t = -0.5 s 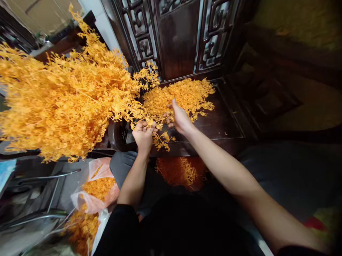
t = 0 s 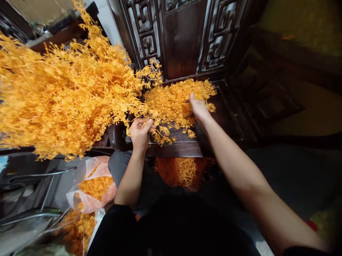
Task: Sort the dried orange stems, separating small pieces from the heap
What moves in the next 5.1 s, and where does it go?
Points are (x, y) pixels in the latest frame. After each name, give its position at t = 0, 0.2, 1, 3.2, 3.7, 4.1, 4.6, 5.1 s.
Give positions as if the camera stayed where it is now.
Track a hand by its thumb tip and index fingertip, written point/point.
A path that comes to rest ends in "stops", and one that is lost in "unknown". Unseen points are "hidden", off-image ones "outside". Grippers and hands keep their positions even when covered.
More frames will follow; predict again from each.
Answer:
small dried orange sprig: (161, 132) (165, 130) (167, 127) (156, 123) hidden hidden hidden hidden
branched dried orange stem: hidden hidden hidden hidden hidden hidden (165, 72) (162, 79)
left hand: (152, 119)/(146, 122) (159, 119)/(151, 122) (163, 120)/(160, 117) (151, 111)/(150, 114) (145, 109)/(145, 110) (162, 120)/(161, 119) (177, 141)/(180, 140) (181, 123)/(180, 119)
right hand: (193, 92)/(187, 103) (173, 108)/(169, 115) (184, 106)/(183, 105) (158, 124)/(160, 122) (174, 129)/(175, 127) (157, 111)/(160, 109) (179, 85)/(180, 90) (174, 93)/(179, 97)

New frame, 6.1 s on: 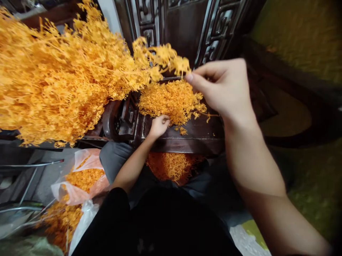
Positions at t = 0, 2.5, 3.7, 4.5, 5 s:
branched dried orange stem: (168, 64) hidden (216, 139) (183, 128) (167, 125)
left hand: (169, 121)/(171, 120) (168, 172)/(169, 173) (166, 156)/(168, 159) (190, 132)/(193, 131) (171, 122)/(170, 132)

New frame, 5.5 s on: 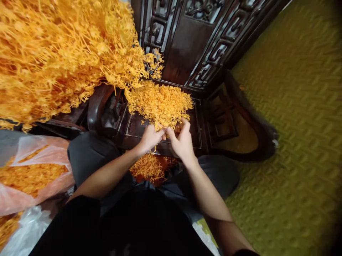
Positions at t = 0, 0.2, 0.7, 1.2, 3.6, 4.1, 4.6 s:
branched dried orange stem: (164, 127) (161, 126) (163, 126) (163, 127) (164, 143) (168, 139) (165, 144)
left hand: (168, 128)/(165, 137) (166, 126)/(163, 136) (162, 128)/(159, 137) (161, 128)/(157, 137) (169, 137)/(158, 141) (165, 132)/(163, 135) (163, 139)/(161, 143)
right hand: (169, 127)/(179, 117) (169, 123)/(176, 116) (183, 112)/(176, 116) (177, 112)/(178, 122) unknown

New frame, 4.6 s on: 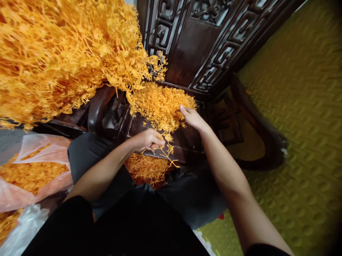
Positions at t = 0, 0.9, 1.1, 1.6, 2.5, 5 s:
branched dried orange stem: (167, 148) (156, 145) (164, 149) (159, 147) (167, 141) hidden
left hand: (166, 142)/(163, 146) (159, 143)/(153, 146) (166, 144)/(161, 148) (165, 147)/(159, 150) (163, 134)/(161, 139) unknown
right hand: (183, 103)/(179, 110) (196, 101)/(194, 107) (185, 110)/(182, 112) (182, 92)/(178, 97) (182, 110)/(182, 112) (183, 120)/(183, 113)

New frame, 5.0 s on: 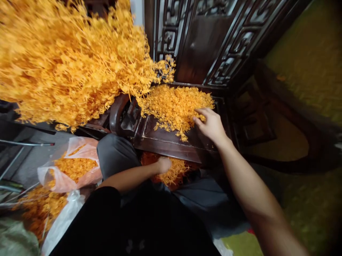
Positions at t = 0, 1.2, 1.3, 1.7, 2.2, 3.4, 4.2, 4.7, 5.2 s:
long bushy dried orange stem: hidden (282, 1) (262, 38) (215, 126) (188, 124) (190, 132) (186, 140) (188, 139) (184, 135)

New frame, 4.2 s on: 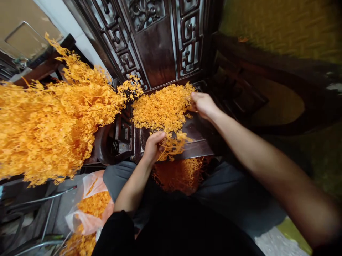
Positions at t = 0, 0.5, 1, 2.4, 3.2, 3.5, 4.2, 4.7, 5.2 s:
long bushy dried orange stem: (172, 145) (174, 144) (169, 140) (163, 136) (159, 136) (162, 142) (164, 143) (190, 140) (173, 134)
left hand: (167, 134)/(164, 140) (166, 132)/(165, 137) (162, 128)/(162, 133) (149, 123)/(149, 128) (145, 123)/(147, 127) (155, 128)/(156, 130) (156, 130)/(156, 128) (144, 130)/(145, 131) (161, 120)/(163, 118)

